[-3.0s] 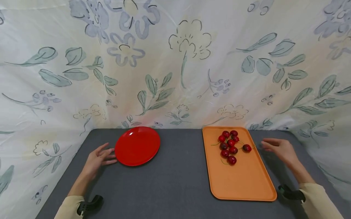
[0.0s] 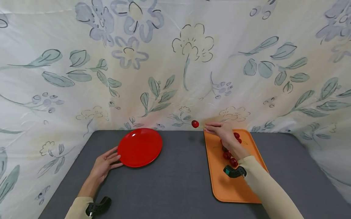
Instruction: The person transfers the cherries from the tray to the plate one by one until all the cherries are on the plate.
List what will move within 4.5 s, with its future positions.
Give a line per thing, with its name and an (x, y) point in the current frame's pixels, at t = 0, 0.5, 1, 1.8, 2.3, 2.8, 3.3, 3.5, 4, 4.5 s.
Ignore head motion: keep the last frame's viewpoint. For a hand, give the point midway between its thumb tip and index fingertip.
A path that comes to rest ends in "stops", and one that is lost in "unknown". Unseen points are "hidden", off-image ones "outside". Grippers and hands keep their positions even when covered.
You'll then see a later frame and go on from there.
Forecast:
red cherry: (195, 124) (171, 126) (146, 134) (136, 140) (134, 141) stops
right hand: (209, 125) (183, 127) (158, 135) (145, 138) (144, 141) (147, 136) (155, 127) (161, 125) (196, 123) (233, 127)

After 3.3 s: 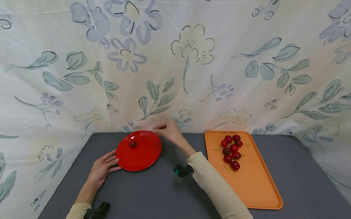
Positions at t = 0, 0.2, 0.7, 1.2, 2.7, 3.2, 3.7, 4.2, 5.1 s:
red cherry: (239, 144) (239, 144) (239, 144) (239, 144) (240, 145) (240, 141) (232, 133) (221, 127) (185, 127)
right hand: (154, 130) (161, 128) (197, 126) (234, 130) (247, 149) (247, 145) (240, 139) (227, 133) (191, 132)

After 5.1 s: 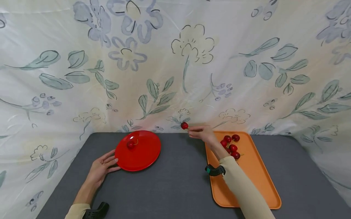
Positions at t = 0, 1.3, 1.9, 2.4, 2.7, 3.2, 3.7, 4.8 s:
red cherry: (184, 126) (152, 126) (140, 136) (135, 141) (135, 141) (140, 139) stops
right hand: (190, 131) (156, 131) (145, 141) (141, 143) (140, 143) (143, 143) (146, 133) (202, 117)

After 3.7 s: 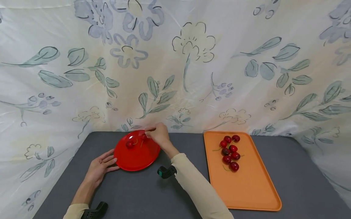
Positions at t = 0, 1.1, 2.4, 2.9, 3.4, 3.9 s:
red cherry: (236, 139) (236, 139) (236, 139) (234, 137) (238, 137) (230, 127)
right hand: (146, 131) (202, 117) (237, 145) (236, 146) (242, 140) (242, 127)

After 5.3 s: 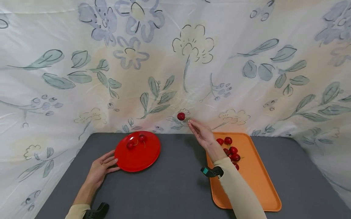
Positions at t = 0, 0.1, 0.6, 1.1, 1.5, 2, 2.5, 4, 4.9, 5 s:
red cherry: (181, 116) (175, 119) (144, 138) (126, 147) (126, 152) stops
right hand: (192, 121) (186, 122) (155, 137) (137, 144) (134, 147) (137, 149) (137, 146) (200, 132) (220, 144) (220, 144)

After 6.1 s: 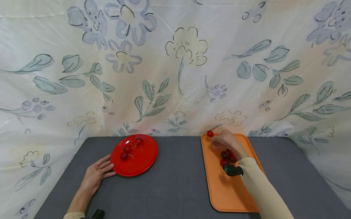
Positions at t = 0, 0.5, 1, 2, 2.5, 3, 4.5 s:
red cherry: (210, 134) (206, 128) (193, 123) (169, 129) (148, 132) (139, 140) (142, 138)
right hand: (213, 143) (211, 136) (199, 131) (173, 137) (152, 140) (139, 145) (154, 129)

